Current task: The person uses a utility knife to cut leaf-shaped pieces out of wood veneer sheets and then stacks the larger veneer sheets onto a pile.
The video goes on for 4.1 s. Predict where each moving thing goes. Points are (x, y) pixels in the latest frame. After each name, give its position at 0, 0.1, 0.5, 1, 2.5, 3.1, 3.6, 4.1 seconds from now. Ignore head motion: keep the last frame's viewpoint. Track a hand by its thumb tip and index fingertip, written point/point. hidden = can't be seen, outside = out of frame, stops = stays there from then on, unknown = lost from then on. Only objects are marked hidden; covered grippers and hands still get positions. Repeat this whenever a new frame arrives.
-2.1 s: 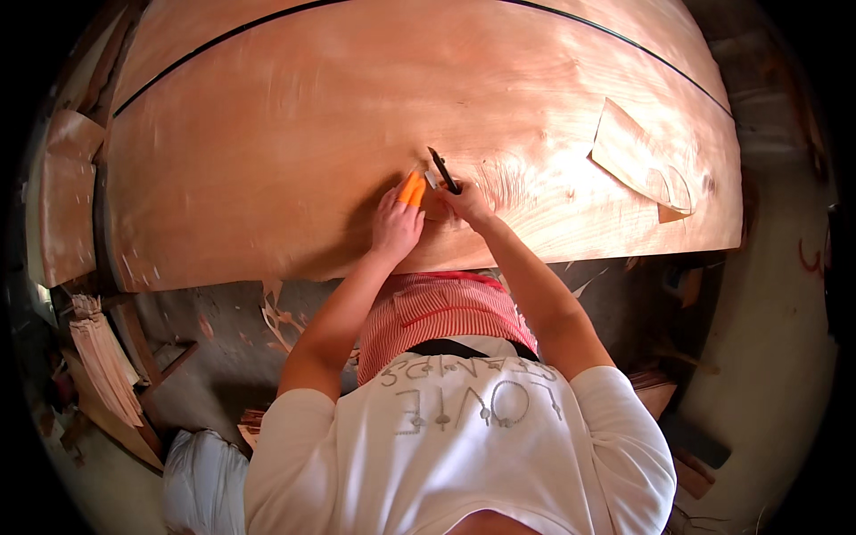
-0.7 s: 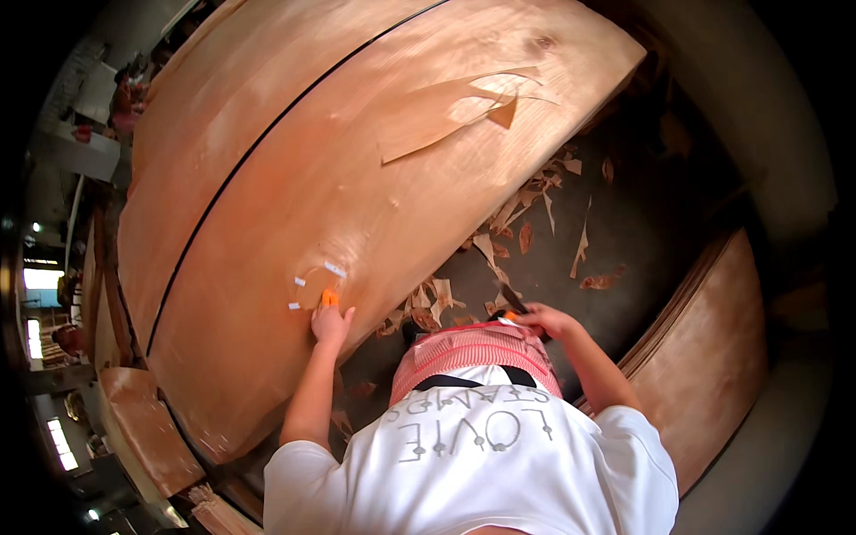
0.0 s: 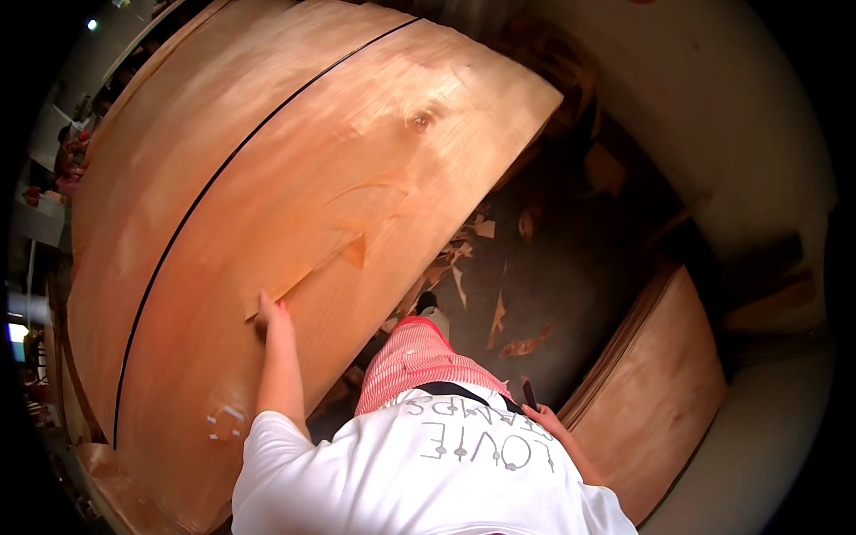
black utility knife: (530, 396) (550, 375) (557, 230) (485, 118) (436, 139) (409, 131) (457, 131) (444, 94)
veneer offcut with leaf-shaped holes: (321, 254) (326, 260) (243, 216) (360, 132) (370, 147) (367, 146) (375, 145) (373, 141)
left hand: (258, 290)/(262, 298) (265, 296)/(265, 302) (184, 189)/(181, 188) (394, 120)/(390, 112) (410, 139)/(388, 135) stops
right hand: (523, 408)/(523, 415) (540, 386)/(538, 392) (554, 241)/(551, 244) (489, 125)/(484, 131) (458, 132)/(450, 136) (423, 112)/(418, 119) (476, 128)/(474, 130) (448, 105)/(447, 108)

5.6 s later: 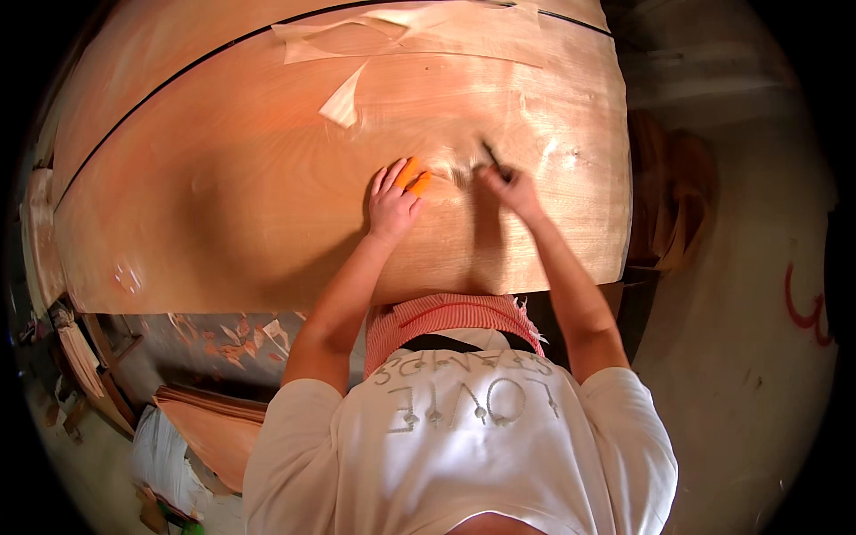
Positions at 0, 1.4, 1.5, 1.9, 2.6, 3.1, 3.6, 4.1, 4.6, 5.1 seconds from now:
black utility knife: (495, 160) (446, 160) (445, 161) (449, 162) (512, 166) (543, 317) (529, 205) (432, 155) (414, 155) (481, 162)
pale leaf-shaped veneer patch: (441, 175) (421, 181) (423, 180) (424, 181) (427, 182) (434, 181) (429, 180) (414, 184) (419, 182) (432, 178)
white tape strip: hidden hidden hidden hidden hidden hidden (511, 230) (402, 179) stops
left hand: (421, 199)/(427, 180) (400, 209)/(390, 183) (399, 210)/(389, 182) (412, 218)/(402, 183) (410, 217)/(401, 192) (411, 215)/(405, 186) (409, 214)/(404, 185) (410, 214)/(391, 181) (417, 213)/(405, 181) (454, 215)/(447, 183)
right hand: (484, 174)/(490, 177) (449, 177)/(453, 175) (451, 176)/(451, 171) (452, 178)/(453, 172) (511, 177)/(517, 181) (535, 339)/(534, 339) (518, 236)/(518, 223) (424, 183)/(428, 176) (427, 168)/(429, 159) (465, 185)/(468, 181)

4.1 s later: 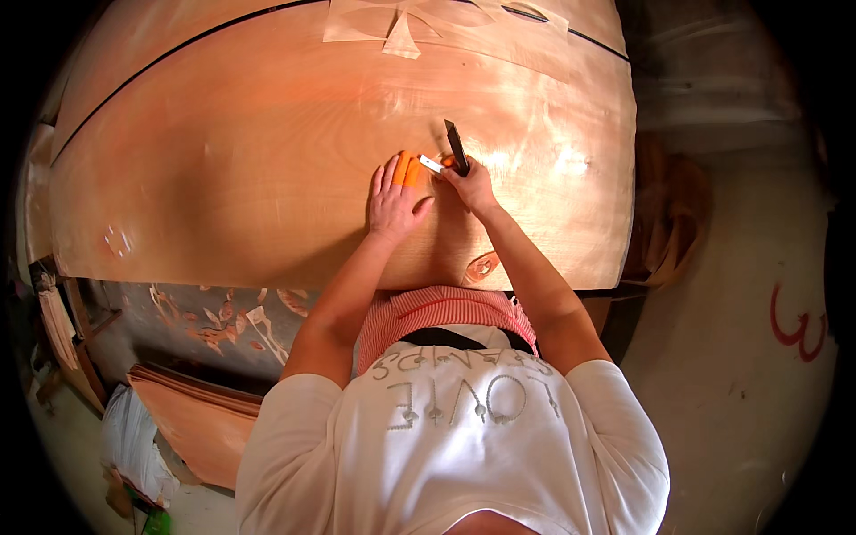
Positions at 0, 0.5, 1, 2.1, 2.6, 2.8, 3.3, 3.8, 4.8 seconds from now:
black utility knife: (456, 147) (440, 144) (501, 159) (549, 199) (550, 196) (559, 201) (465, 305) (370, 335) (111, 219)
veneer offcut with leaf-shaped holes: (439, 25) (439, 25) (439, 25) (465, 23) (442, 60) (392, 96) (241, 313) (215, 403) (119, 379)
pale leaf-shaped veneer patch: (439, 170) (442, 170) (456, 167) (460, 173) (460, 173) (460, 173) (460, 173) (460, 173) hidden
left hand: (430, 199)/(417, 164) (435, 200)/(428, 167) (472, 206)/(469, 175) (421, 54)/(424, 19) (383, 71)/(372, 78) (285, 152)/(290, 151) (228, 349)/(233, 346) (219, 401)/(220, 399) (135, 403)/(136, 399)
right hand: (445, 172)/(449, 167) (451, 158)/(453, 150) (484, 179)/(487, 176) (533, 205)/(526, 211) (535, 200)/(526, 209) (544, 202)/(534, 208) (462, 306)/(471, 295) (373, 341)/(365, 331) (113, 217)/(108, 204)

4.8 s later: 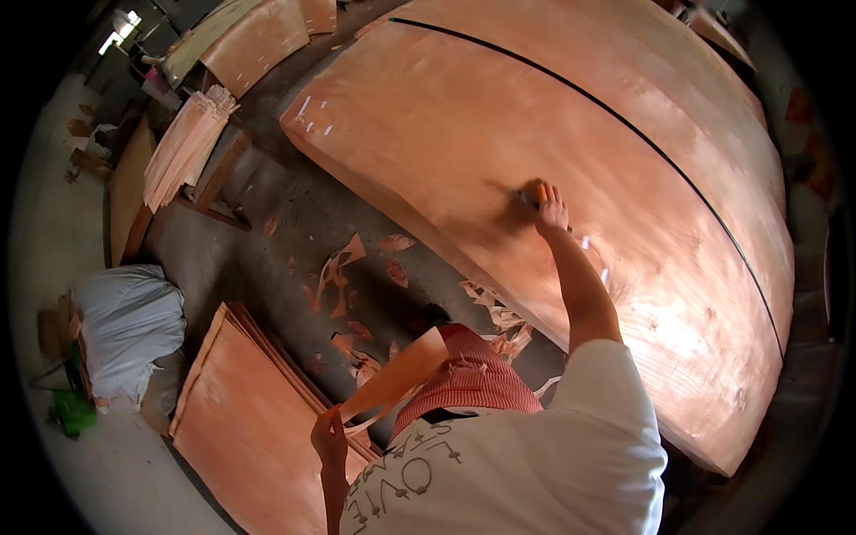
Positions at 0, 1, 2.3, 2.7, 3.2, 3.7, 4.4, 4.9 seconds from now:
black utility knife: (530, 202) (483, 197) (368, 105) (367, 102) (389, 72) (375, 30) (327, 106) (328, 72)
veneer offcut with leaf-shaped holes: (391, 381) (224, 173) outside (421, 0) stops
large veneer sheet: (568, 187) (568, 187) (568, 187) (568, 187) (568, 187) (413, 20) (427, 76) (408, 34)
long black rod with green tip: (642, 136) (642, 136) (642, 136) (642, 136) (459, 21) (424, 28) (337, 65) (306, 73)
left hand: (337, 414)/(339, 408) (199, 198)/(204, 193) outside (411, 11)/(415, 10) (343, 70)/(362, 63) (321, 54)/(328, 54) (327, 66)/(326, 69) (298, 56)/(313, 61)
right hand: (542, 207)/(545, 187) (482, 208)/(495, 195) (361, 108)/(377, 103) (362, 103)/(377, 102) (386, 73)/(398, 71) (372, 32)/(377, 33) (319, 105)/(325, 106) (329, 65)/(330, 71)

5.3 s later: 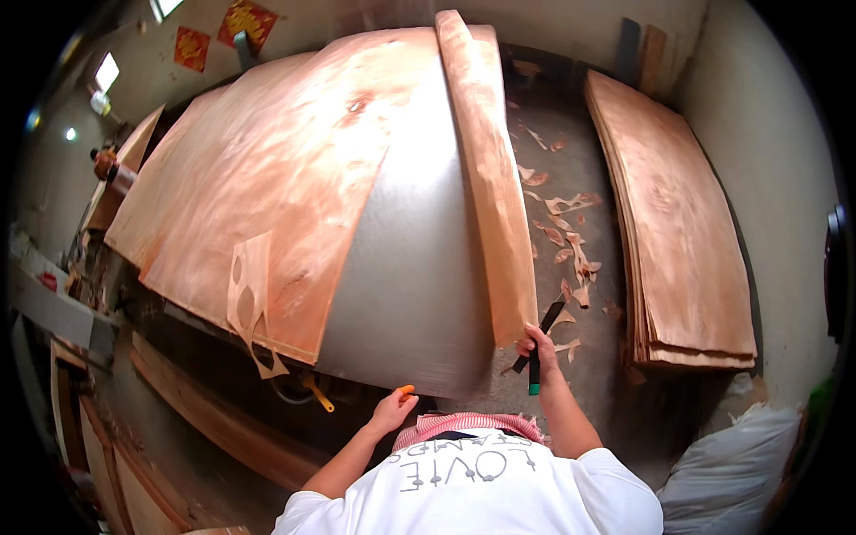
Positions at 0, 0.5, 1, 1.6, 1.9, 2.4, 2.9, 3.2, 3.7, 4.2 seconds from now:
black utility knife: (542, 330) (663, 393) (731, 359) (761, 368) (769, 370) (771, 343) (765, 337) (760, 341) (752, 341) (747, 343)
large veneer sheet: (492, 181) (641, 232) (668, 231) (732, 264) (751, 278) (743, 261) (722, 272) (705, 282) (690, 279) (697, 309)
long black rod with green tip: (534, 372) (654, 413) (718, 391) (759, 387) (766, 393) (769, 366) (765, 360) (761, 362) (753, 361) (749, 362)
left hand: (417, 400)/(411, 389) (529, 388)/(518, 378) (581, 343)/(570, 355) (635, 338)/(637, 340) (666, 348)/(666, 347) (694, 336)/(694, 339) (691, 337)/(692, 340) (672, 347)/(669, 351) (659, 353)/(658, 354) (661, 360)/(661, 363)
right hand: (529, 325)/(532, 334) (669, 373)/(666, 379) (721, 363)/(719, 366) (756, 364)/(756, 365) (765, 369)/(765, 372) (767, 348)/(766, 349) (763, 341)/(764, 339) (758, 344)/(760, 341) (751, 346)/(755, 343) (746, 349)/(750, 344)

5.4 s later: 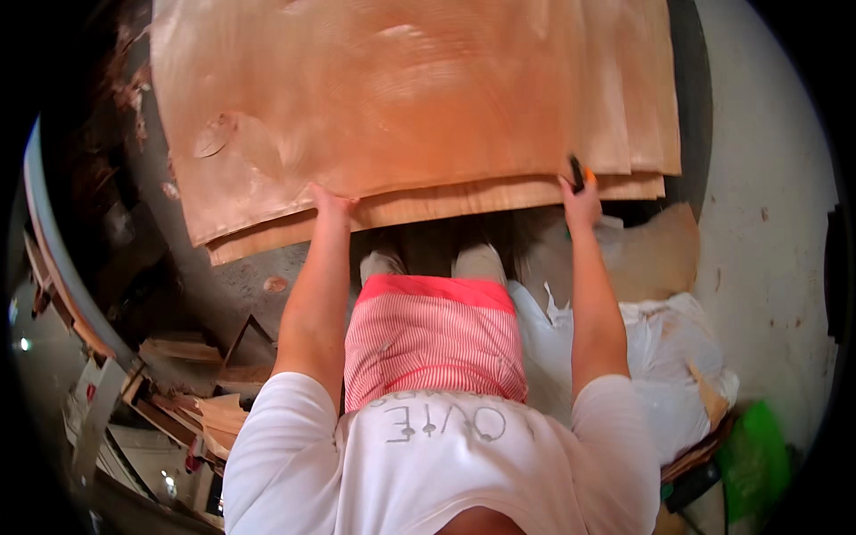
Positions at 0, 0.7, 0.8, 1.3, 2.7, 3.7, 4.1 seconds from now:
black utility knife: (576, 174) (546, 184) (541, 186) (515, 195) (428, 212) (417, 260) (378, 281)
large veneer sheet: (401, 94) (399, 65) (394, 64) (304, 77) outside stops
long black rod with green tip: hidden (702, 47) (700, 38) outside outside outside (158, 46)
reddish leaf-shaped veneer scrap: (215, 134) (215, 134) (215, 134) (215, 134) (212, 127) (278, 343) (265, 350)
left hand: (307, 183)/(331, 185) (331, 175)/(336, 181) (338, 184)/(326, 199) (293, 215)/(274, 197) (247, 127)/(240, 113) (247, 320)/(250, 312) (226, 345)/(228, 334)
right hand: (564, 177)/(587, 171) (659, 303)/(662, 308) (667, 292)/(672, 299) (493, 205)/(499, 211) (404, 224)/(408, 229) (395, 271)/(401, 274) (360, 288)/(370, 290)

